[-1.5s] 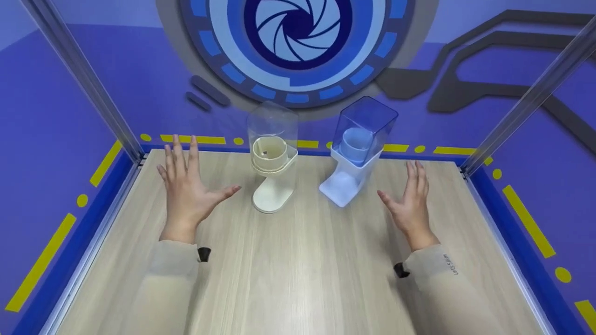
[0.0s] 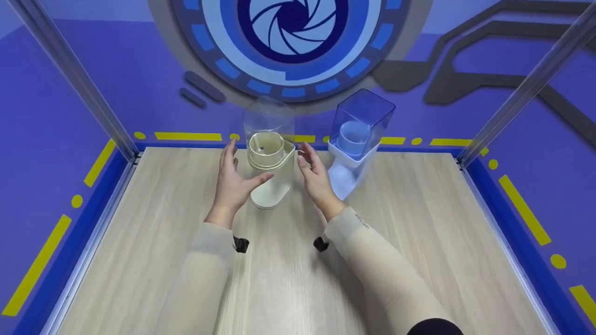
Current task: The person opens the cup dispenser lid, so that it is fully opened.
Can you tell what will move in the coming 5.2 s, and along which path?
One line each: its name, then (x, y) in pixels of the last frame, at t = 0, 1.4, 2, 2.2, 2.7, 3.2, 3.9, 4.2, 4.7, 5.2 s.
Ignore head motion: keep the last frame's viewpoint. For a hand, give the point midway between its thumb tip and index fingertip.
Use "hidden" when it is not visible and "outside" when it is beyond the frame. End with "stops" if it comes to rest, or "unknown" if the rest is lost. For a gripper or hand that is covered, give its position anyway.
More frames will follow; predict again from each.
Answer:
cream cup dispenser base: (270, 167) (277, 184) (278, 196) (278, 197) (282, 201) (284, 201) stops
clear plastic dispenser lid: (269, 128) (275, 148) (279, 160) (279, 161) (285, 167) (287, 169) (287, 169) (284, 170) (288, 170) (291, 166)
left hand: (258, 159) (275, 177) (277, 187) (277, 189) (277, 193) (276, 185) (282, 184) (282, 187) (284, 189) (283, 183)
right hand: (305, 153) (304, 170) (305, 183) (306, 189) (307, 203) (314, 195) (301, 176) (298, 179) (301, 185) (298, 188)

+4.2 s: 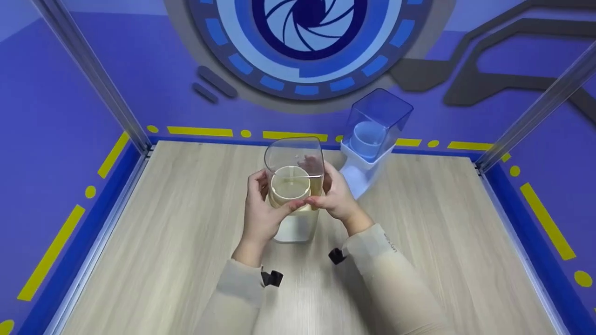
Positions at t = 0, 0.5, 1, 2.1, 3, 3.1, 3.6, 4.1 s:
cream cup dispenser base: (292, 202) (295, 202) (297, 202) (302, 202) (305, 198) stops
clear plastic dispenser lid: (294, 170) (298, 170) (301, 167) (307, 164) stops
right hand: (308, 180) (311, 186) (308, 189) (348, 163) (322, 142) (321, 142) (323, 144) (328, 147)

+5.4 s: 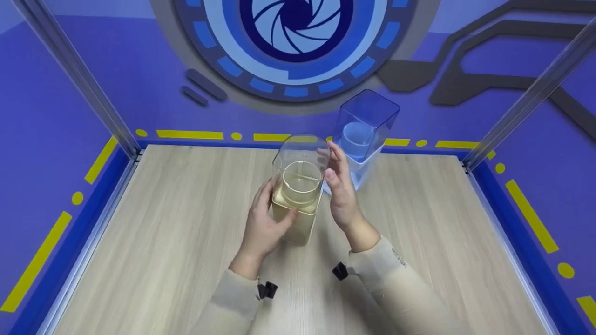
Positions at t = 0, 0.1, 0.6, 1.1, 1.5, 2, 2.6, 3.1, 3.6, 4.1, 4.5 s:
cream cup dispenser base: (298, 201) (299, 201) (299, 200) (298, 202) (296, 209) (288, 217) (281, 220) stops
clear plastic dispenser lid: (302, 168) (303, 168) (302, 169) (301, 172) (298, 178) (289, 186) stops
left hand: (291, 195) (297, 197) (301, 203) (297, 206) (291, 209) (280, 211) (273, 210) (276, 210) stops
right hand: (329, 157) (332, 155) (322, 162) (324, 171) (318, 191) (306, 204) (299, 213) (298, 210) (291, 185) (288, 185) (286, 184)

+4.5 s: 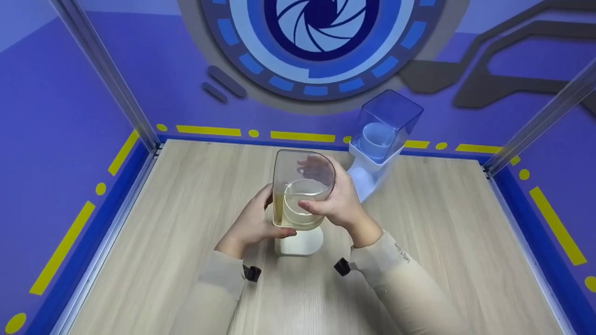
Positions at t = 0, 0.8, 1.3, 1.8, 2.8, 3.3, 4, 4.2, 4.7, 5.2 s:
clear plastic dispenser lid: (304, 185) (305, 184) (304, 183) (307, 184) (317, 166) (326, 134) (313, 152) (307, 157) (301, 167) (301, 168)
right hand: (305, 183) (308, 181) (308, 181) (310, 182) (319, 161) (331, 131) (320, 151) (314, 157) (308, 168) (313, 169)

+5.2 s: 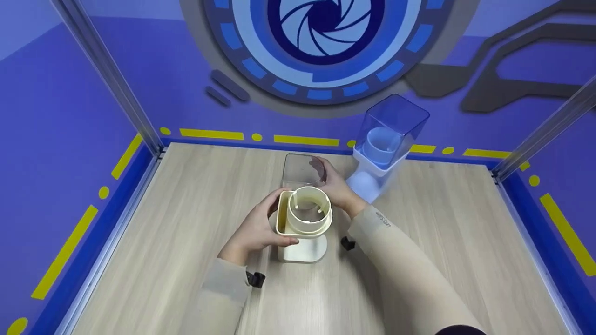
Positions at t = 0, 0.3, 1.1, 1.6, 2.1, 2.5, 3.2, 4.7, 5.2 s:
blue cup dispenser with translucent blue lid: (382, 149) (382, 149) (382, 149) (382, 149) (382, 149) (382, 149) (384, 151) (389, 169) (393, 184)
left hand: (299, 218) (298, 218) (291, 202) (321, 189) (386, 181) (389, 171) (379, 161) (387, 184) (390, 204)
right hand: (317, 174) (318, 174) (358, 200) (404, 180) (425, 156) (423, 150) (418, 145) (415, 166) (419, 182)

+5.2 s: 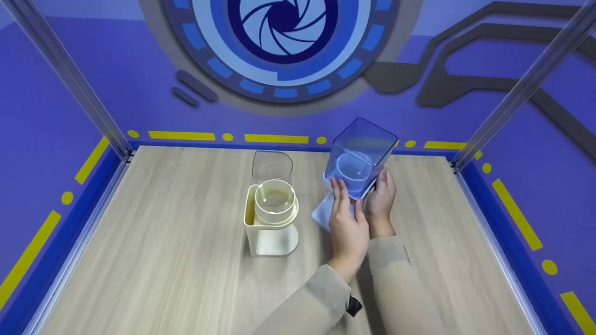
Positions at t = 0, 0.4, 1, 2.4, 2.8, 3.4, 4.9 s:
blue cup dispenser with translucent blue lid: (354, 173) (353, 173) (353, 173) (370, 185) (371, 185) (372, 187) (373, 191)
left hand: (352, 192) (353, 193) (330, 181) (358, 203) (356, 201) (346, 169) (352, 196)
right hand: (380, 171) (381, 170) (380, 169) (378, 184) (385, 182) (403, 170) unknown

